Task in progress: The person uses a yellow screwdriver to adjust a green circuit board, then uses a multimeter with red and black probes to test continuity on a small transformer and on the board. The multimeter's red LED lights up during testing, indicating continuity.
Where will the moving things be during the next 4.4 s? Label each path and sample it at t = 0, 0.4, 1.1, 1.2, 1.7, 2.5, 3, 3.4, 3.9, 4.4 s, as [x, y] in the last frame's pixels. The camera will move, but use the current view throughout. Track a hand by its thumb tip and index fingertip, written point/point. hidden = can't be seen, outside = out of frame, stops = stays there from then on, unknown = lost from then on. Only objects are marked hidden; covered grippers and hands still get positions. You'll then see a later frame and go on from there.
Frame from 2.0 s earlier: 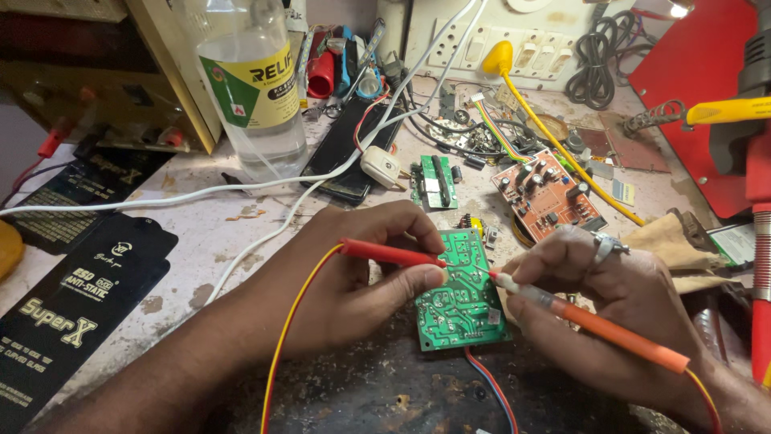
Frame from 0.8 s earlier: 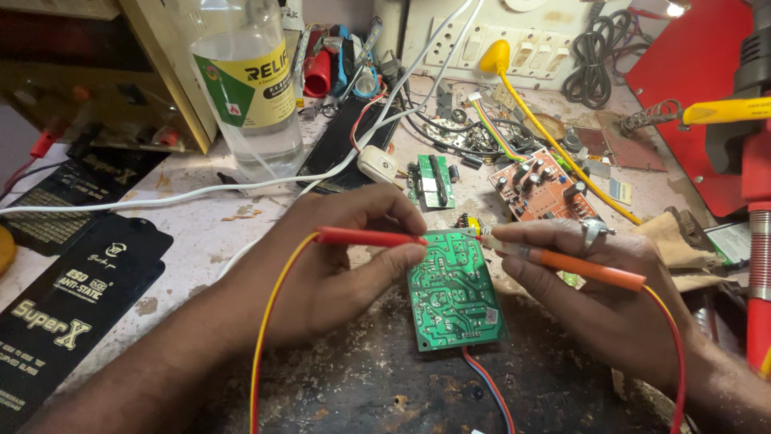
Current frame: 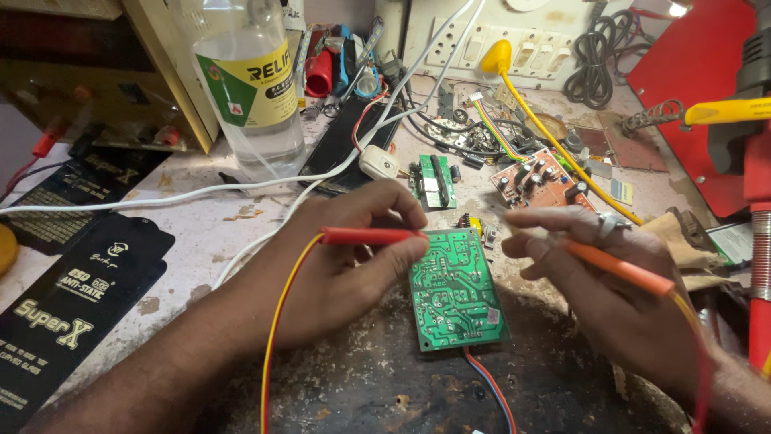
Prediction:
green circuit board: [455, 291] [458, 277] [484, 269] [484, 269] [504, 239] [458, 273] stops
red multimeter probe: [373, 236] [366, 234] [352, 306] [353, 306] [350, 298] [354, 237] [359, 243] stops
orange multimeter probe: [595, 258] [568, 289] [580, 337] [578, 334] [660, 318] [621, 275] [576, 305] [562, 304] [578, 302] [611, 293]
left hand: [413, 258]/[410, 238] [418, 224]/[420, 232] [427, 256]/[415, 246] [426, 254]/[415, 242] [443, 253]/[431, 230] [412, 251]/[387, 215] stops
right hand: [542, 251]/[520, 220] [491, 302]/[514, 272] [528, 350]/[538, 330] [532, 355]/[535, 328] [548, 264]/[605, 258] [592, 247]/[550, 229] [533, 302]/[543, 278] [517, 303]/[523, 280] [537, 296]/[543, 276] [559, 282]/[569, 249]

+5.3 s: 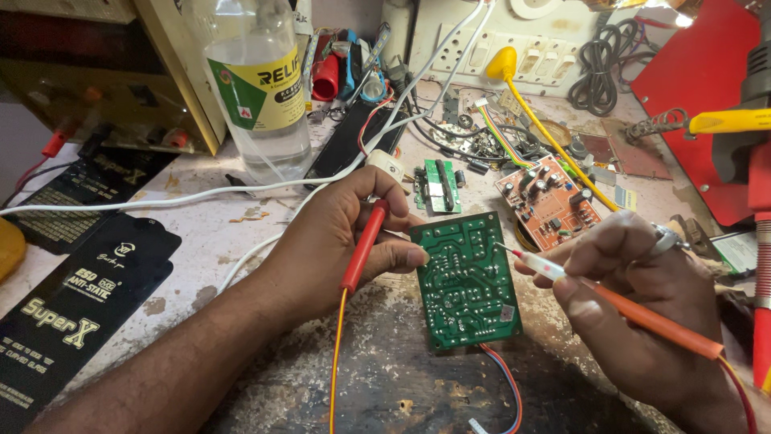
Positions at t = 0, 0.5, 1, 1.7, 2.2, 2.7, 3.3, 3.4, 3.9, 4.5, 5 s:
orange multimeter probe: [619, 303] [616, 312] [619, 318] [594, 313] [567, 299] [561, 309] [601, 286] [600, 285] [580, 289] [599, 287] [614, 305]
left hand: [419, 260]/[397, 220] [420, 259]/[396, 220] [421, 257]/[398, 221] [418, 256]/[399, 220] [419, 251]/[396, 218] [415, 248]/[395, 214] stops
right hand: [570, 291]/[581, 271] [563, 296]/[569, 285] [565, 306]/[573, 295] [547, 309]/[555, 292] [531, 306]/[539, 284] [525, 316]/[533, 292] [560, 272]/[556, 247] [559, 273]/[557, 249] [539, 283]/[535, 258] [559, 277]/[556, 253] [569, 299]/[559, 277]

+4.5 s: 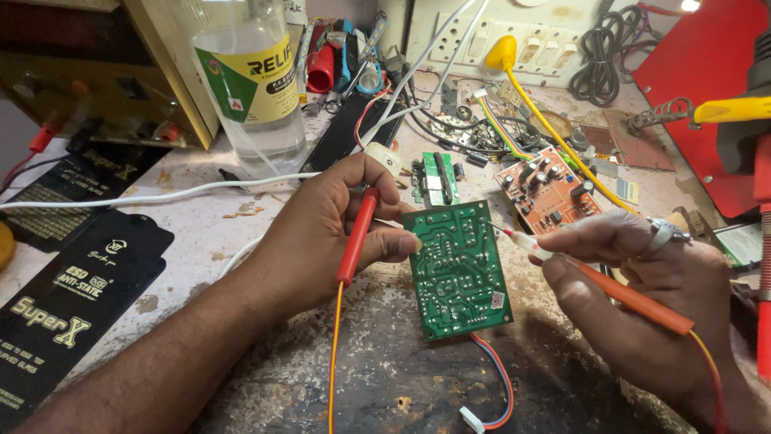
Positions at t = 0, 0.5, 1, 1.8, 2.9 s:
orange multimeter probe: [600, 281] [616, 298] [618, 311] [572, 303] [582, 292]
left hand: [410, 242]/[389, 208] [410, 239]/[388, 206] [411, 241]/[390, 206] [405, 245]/[390, 210] [433, 246]/[424, 244]
right hand: [560, 271]/[557, 246] [570, 293]/[560, 271] [569, 302]/[560, 286] [529, 298]/[528, 284] [521, 286]/[528, 262]

